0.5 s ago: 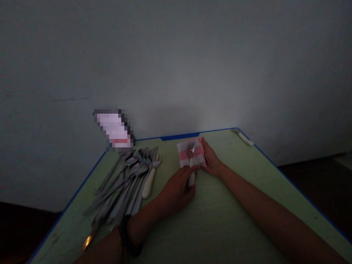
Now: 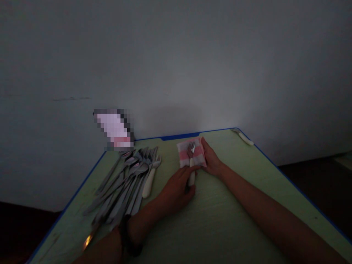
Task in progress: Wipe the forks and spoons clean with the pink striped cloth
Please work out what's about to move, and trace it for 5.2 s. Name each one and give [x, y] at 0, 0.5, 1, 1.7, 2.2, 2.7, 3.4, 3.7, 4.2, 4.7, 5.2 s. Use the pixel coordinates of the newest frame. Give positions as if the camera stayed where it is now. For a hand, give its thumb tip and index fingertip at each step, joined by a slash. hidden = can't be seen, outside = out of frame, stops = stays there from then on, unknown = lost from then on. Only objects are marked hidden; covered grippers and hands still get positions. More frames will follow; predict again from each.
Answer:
white-handled metal fork: [192, 163] [192, 163] [192, 163] [192, 163] [192, 163] [192, 163] [192, 163] [192, 163] [192, 163] [192, 163] [187, 156]
left hand: [192, 187]/[201, 168] [193, 187]/[201, 168] [193, 187]/[201, 167] [193, 187]/[201, 168] [192, 187]/[201, 167] [193, 188]/[201, 168] [193, 187]/[202, 168] [192, 187]/[201, 168] [192, 187]/[202, 168] [192, 187]/[202, 168] [192, 177]/[197, 164]

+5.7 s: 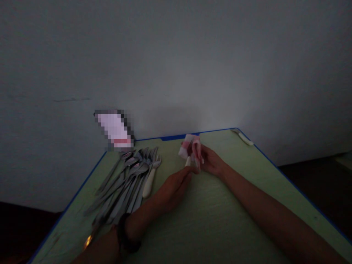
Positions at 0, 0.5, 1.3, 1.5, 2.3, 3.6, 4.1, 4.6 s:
white-handled metal fork: [189, 159] [192, 162] [190, 160] [194, 158] [194, 155] [197, 153] [197, 154] [189, 158]
left hand: [191, 176]/[198, 173] [193, 181]/[198, 184] [193, 176]/[199, 172] [195, 180]/[202, 172] [193, 176]/[191, 162] [194, 174]/[196, 174] [194, 173]/[195, 174] [189, 169]/[192, 165]
right hand: [196, 144]/[190, 145] [198, 142]/[186, 150] [191, 148]/[188, 148] [197, 142]/[194, 143] [195, 144]/[192, 145] [199, 139]/[196, 139] [200, 140]/[196, 139] [192, 149]/[192, 147]

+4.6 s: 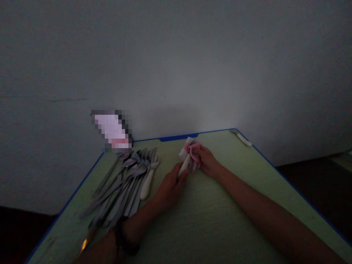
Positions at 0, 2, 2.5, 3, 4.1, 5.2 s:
white-handled metal fork: [188, 159] [186, 160] [190, 143] [173, 134] [165, 128] [180, 128]
pink striped cloth: [190, 153] [185, 156] [191, 149] [181, 140] [167, 132] [204, 140]
left hand: [188, 171]/[190, 166] [186, 178]/[183, 179] [180, 164]/[175, 176] [160, 128]/[159, 140] [155, 116]/[148, 133] [140, 133]/[144, 121]
right hand: [190, 150]/[190, 149] [188, 151]/[184, 162] [190, 141]/[188, 154] [176, 143]/[180, 152] [159, 129]/[169, 138] [199, 137]/[190, 139]

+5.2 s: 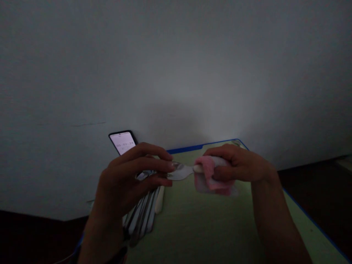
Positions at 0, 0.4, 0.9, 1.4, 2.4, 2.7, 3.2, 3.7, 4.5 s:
white-handled metal fork: [195, 169] [196, 174] [196, 172] [191, 166] [186, 177] [188, 180] [181, 175] [184, 174] [183, 171]
pink striped cloth: [213, 175] [204, 177] [200, 178] [209, 170] [202, 173] [198, 180] [206, 174] [208, 172] [207, 172]
left hand: [170, 181]/[172, 172] [183, 176]/[183, 175] [186, 172]/[186, 170] [168, 166]/[165, 164] [183, 177]/[176, 191] [188, 186]/[184, 195] [177, 182]/[173, 189] [184, 180]/[179, 192] [182, 177]/[178, 183]
right hand: [210, 176]/[201, 171] [200, 179]/[194, 174] [197, 181]/[193, 175] [207, 174]/[199, 167] [199, 179]/[194, 168] [197, 186]/[191, 177] [203, 181]/[198, 171] [201, 175]/[198, 168] [204, 176]/[198, 168]

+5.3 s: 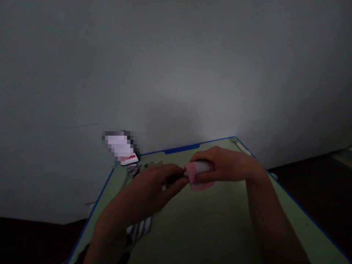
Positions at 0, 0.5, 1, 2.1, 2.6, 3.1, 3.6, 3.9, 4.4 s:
white-handled metal fork: [185, 175] [189, 168] [193, 167] [188, 169] [188, 168] [179, 166] [184, 179] [182, 182] [179, 175]
pink striped cloth: [200, 175] [202, 171] [198, 171] [197, 175] [193, 173] [200, 172] [204, 181] [202, 185] [194, 179]
left hand: [186, 182]/[185, 181] [178, 173]/[179, 171] [183, 169]/[182, 171] [186, 170]/[177, 183] [184, 170]/[177, 179] [153, 162]/[152, 168] [180, 187]/[179, 178] [179, 188]/[179, 185] [179, 179]/[177, 181]
right hand: [197, 181]/[192, 173] [200, 177]/[194, 167] [192, 176]/[191, 173] [190, 178]/[194, 176] [189, 178]/[190, 176] [194, 183]/[192, 174] [199, 193]/[195, 182] [197, 200]/[194, 188] [194, 188]/[191, 181]

